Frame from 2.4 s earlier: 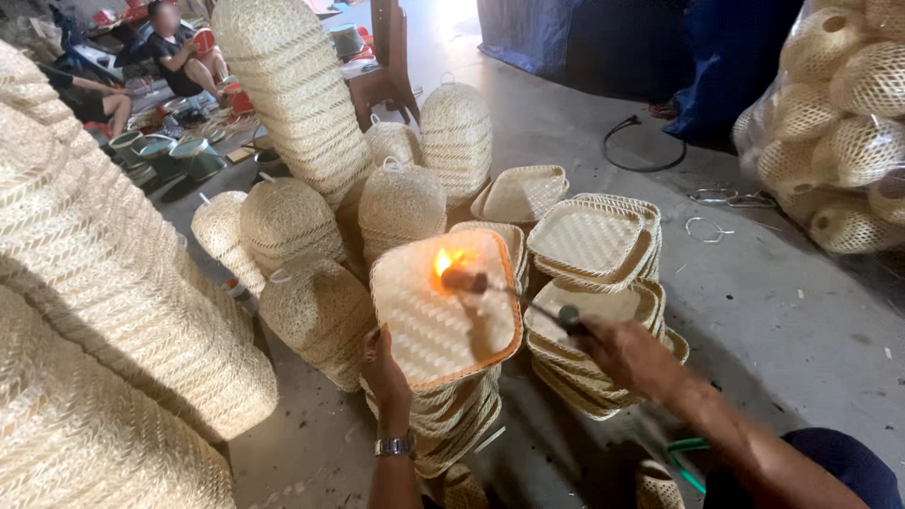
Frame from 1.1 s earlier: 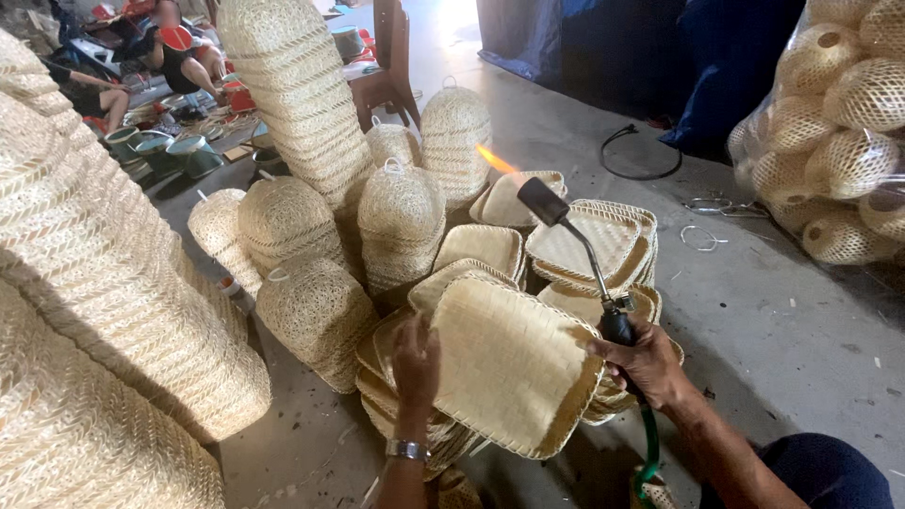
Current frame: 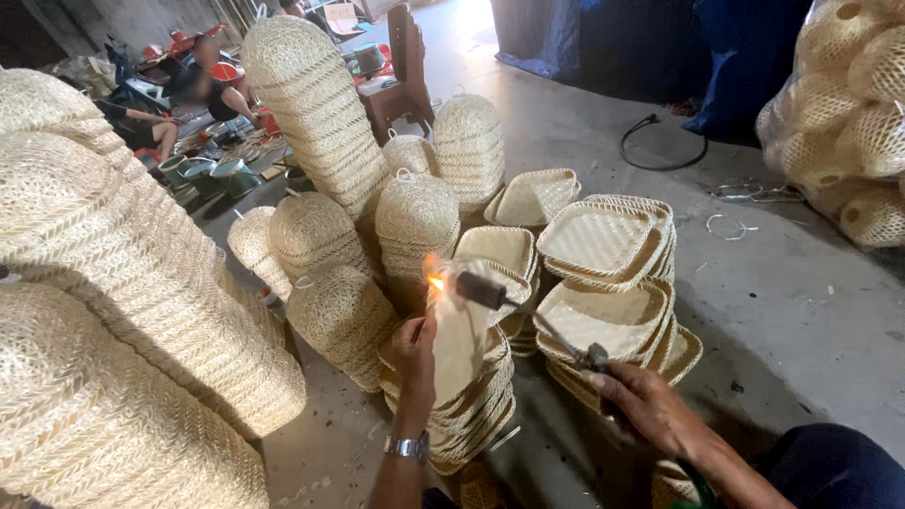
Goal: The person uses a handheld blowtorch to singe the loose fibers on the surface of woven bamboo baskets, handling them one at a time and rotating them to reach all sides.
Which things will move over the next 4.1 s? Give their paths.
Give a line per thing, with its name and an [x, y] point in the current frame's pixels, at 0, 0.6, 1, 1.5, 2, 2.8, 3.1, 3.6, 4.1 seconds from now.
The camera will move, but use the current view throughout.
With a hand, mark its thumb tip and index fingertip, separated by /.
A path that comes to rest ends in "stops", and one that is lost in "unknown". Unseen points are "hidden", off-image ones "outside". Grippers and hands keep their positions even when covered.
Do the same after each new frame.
handheld gas blowtorch: [554, 334] [590, 315] [579, 308] [606, 311] [571, 318] [560, 356] [585, 340] [602, 340] [610, 316]
square woven bamboo tray: [458, 334] [444, 328] [447, 330] [421, 325] [455, 320] [407, 265] [402, 269] [393, 290] [405, 322]
left hand: [431, 316]/[437, 322] [383, 331]/[391, 336] [394, 332]/[403, 345] [361, 329]/[367, 331] [390, 330]/[409, 347] [355, 320]/[370, 296] [342, 326]/[359, 312] [313, 331]/[330, 303] [316, 336]/[337, 321]
right hand: [604, 382]/[602, 397] [624, 360]/[626, 382] [621, 356]/[613, 346] [655, 342]/[641, 350] [617, 358]/[607, 345] [623, 396]/[623, 413] [647, 378]/[643, 385] [663, 371]/[654, 362] [667, 342]/[659, 341]

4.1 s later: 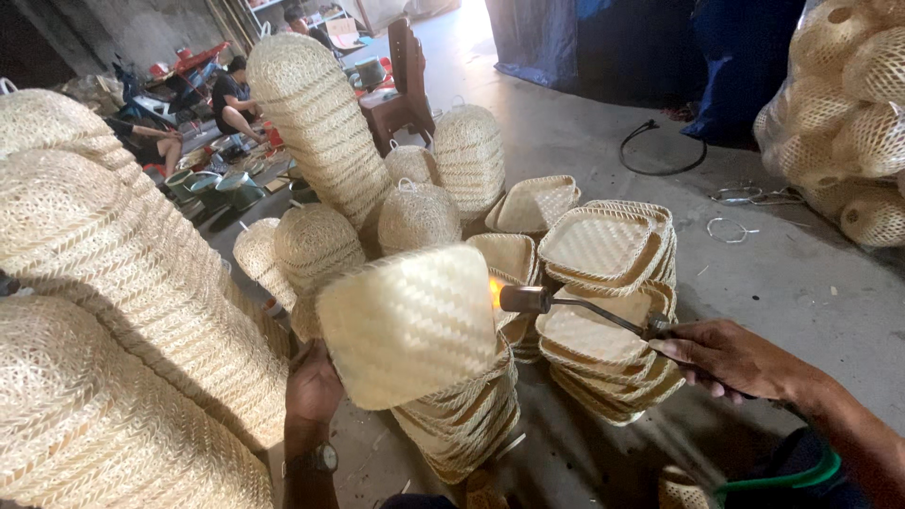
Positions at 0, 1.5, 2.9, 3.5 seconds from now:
handheld gas blowtorch: [608, 315] [599, 324] [569, 322] [583, 268]
square woven bamboo tray: [407, 325] [453, 312] [433, 307] [420, 331]
left hand: [320, 339]/[340, 325] [390, 323]/[408, 326] [384, 341]/[399, 350] [352, 349]/[367, 346]
right hand: [665, 340]/[658, 339] [652, 358]/[647, 371] [616, 355]/[610, 356] [635, 284]/[634, 298]

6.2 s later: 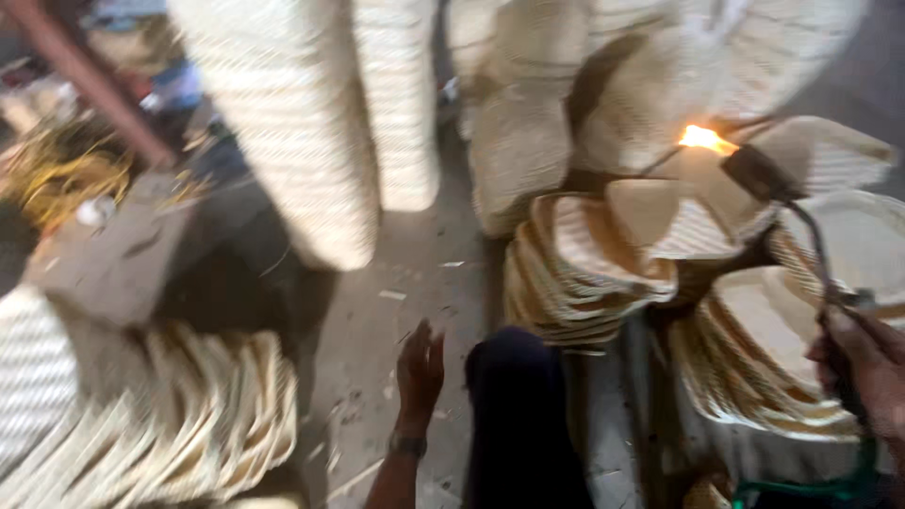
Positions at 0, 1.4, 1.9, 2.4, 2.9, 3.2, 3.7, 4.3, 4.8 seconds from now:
handheld gas blowtorch: [820, 257] [793, 294] [731, 308] [792, 295] [837, 296] [861, 302] [831, 257] [723, 280] [762, 339]
square woven bamboo tray: [601, 245] [584, 154] [610, 145] [639, 173] [656, 208] [663, 222] [675, 236] [674, 236] [668, 217]
left hand: [438, 338]/[426, 322] [511, 220]/[502, 209] [526, 218]/[527, 203] [534, 225]/[537, 200] [543, 232]/[546, 211] [548, 237]/[554, 215] [559, 243]/[571, 223] [561, 241]/[569, 223] [555, 238]/[561, 217]
right hand: [873, 342]/[851, 370] [809, 362]/[794, 370] [764, 373]/[764, 353] [819, 363]/[805, 358] [879, 367]/[869, 355] [897, 364]/[880, 358] [869, 324]/[845, 312] [759, 329]/[752, 318] [814, 394]/[798, 391]

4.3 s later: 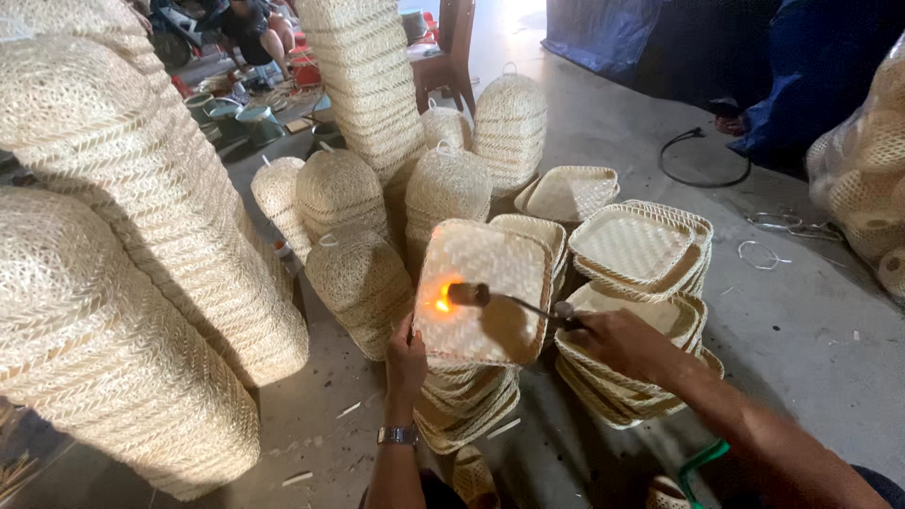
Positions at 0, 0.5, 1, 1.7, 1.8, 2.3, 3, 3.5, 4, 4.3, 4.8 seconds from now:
handheld gas blowtorch: [533, 307] [585, 333] [568, 263] [551, 280] [586, 255] [639, 220] [545, 354] [588, 318] [591, 275] [581, 268] [521, 309]
square woven bamboo tray: [482, 293] [470, 282] [503, 329] [556, 362] [550, 342] [549, 292] [458, 274] [452, 274] [466, 291] [479, 296] [480, 288]
left hand: [416, 329]/[417, 310] [409, 330]/[407, 309] [428, 339]/[434, 316] [490, 340]/[467, 301] [479, 332]/[432, 305] [481, 338]/[496, 334] [411, 321]/[407, 306] [401, 322]/[398, 304] [407, 323]/[409, 309] [416, 324]/[417, 313] [415, 322]/[427, 319]
right hand: [570, 332]/[566, 324] [631, 358]/[627, 359] [604, 311]/[613, 298] [585, 332]/[592, 315] [603, 315]/[615, 298] [641, 286]/[646, 288] [592, 398]/[593, 386] [628, 368]/[626, 363] [630, 323]/[630, 316] [608, 318]/[609, 308] [562, 349]/[557, 336]

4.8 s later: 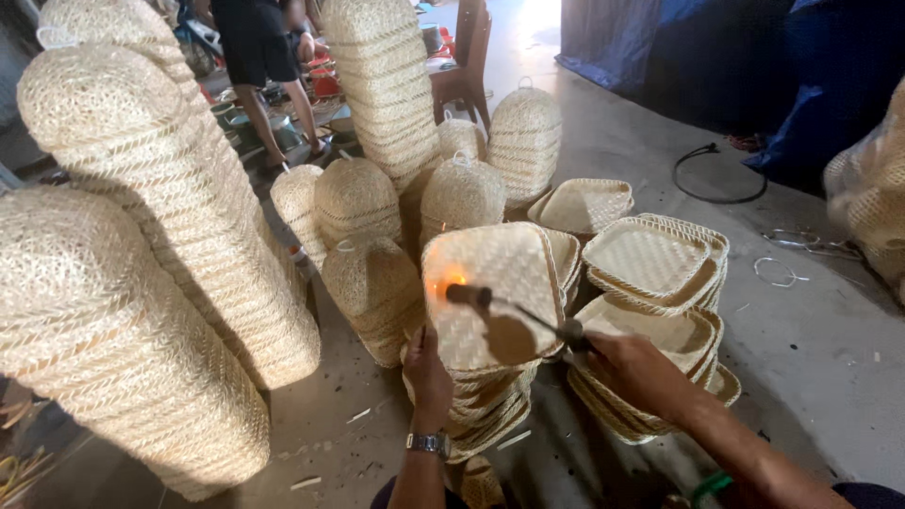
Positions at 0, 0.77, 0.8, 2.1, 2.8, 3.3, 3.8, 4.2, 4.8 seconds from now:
handheld gas blowtorch: [534, 317] [575, 286] [567, 289] [625, 349] [650, 283] [665, 283] [606, 331] [698, 304] [586, 358]
square woven bamboo tray: [492, 296] [489, 309] [492, 310] [466, 304] [532, 330] [576, 380] [591, 402] [483, 370] [475, 339]
left hand: [428, 328]/[439, 326] [424, 330]/[432, 325] [427, 330]/[434, 323] [404, 343]/[399, 324] [455, 351]/[467, 354] [501, 343]/[489, 338] [569, 367]/[568, 385] [428, 369]/[435, 373] [423, 335]/[436, 328]
right hand: [576, 357]/[571, 344] [612, 336]/[609, 323] [603, 332]/[602, 320] [677, 385]/[664, 379] [653, 340]/[650, 347] [646, 344]/[657, 345] [610, 405]/[622, 380] [680, 388]/[691, 391] [642, 410]/[644, 426]

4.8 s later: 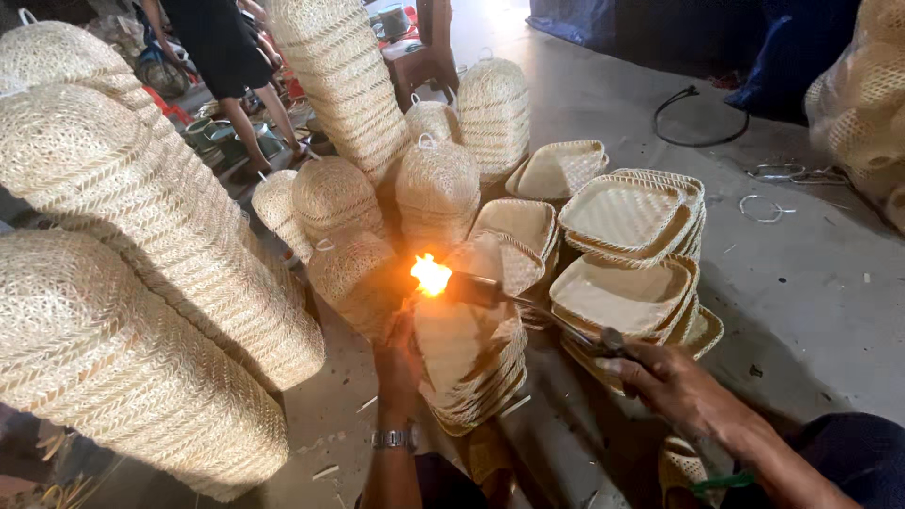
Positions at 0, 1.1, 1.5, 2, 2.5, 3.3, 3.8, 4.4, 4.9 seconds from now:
handheld gas blowtorch: [559, 320] [617, 290] [625, 299] [582, 306] [614, 301] [585, 301] [570, 260] [604, 282] [634, 290]
square woven bamboo tray: [455, 314] [436, 308] [421, 294] [442, 292] [437, 285] [451, 299] [494, 321] [563, 344] [483, 285]
left hand: [404, 316]/[416, 307] [336, 323]/[356, 304] [323, 331]/[344, 306] [361, 324]/[372, 305] [348, 324]/[364, 299] [369, 321]/[383, 309] [540, 352]/[542, 333] [496, 298]/[520, 311] [453, 288]/[456, 280]
right hand: [612, 362]/[618, 377] [660, 325]/[671, 338] [674, 335]/[680, 352] [625, 343]/[634, 357] [658, 344]/[654, 340] [629, 354]/[627, 359] [574, 329]/[583, 322] [602, 358]/[615, 344] [658, 348]/[663, 364]

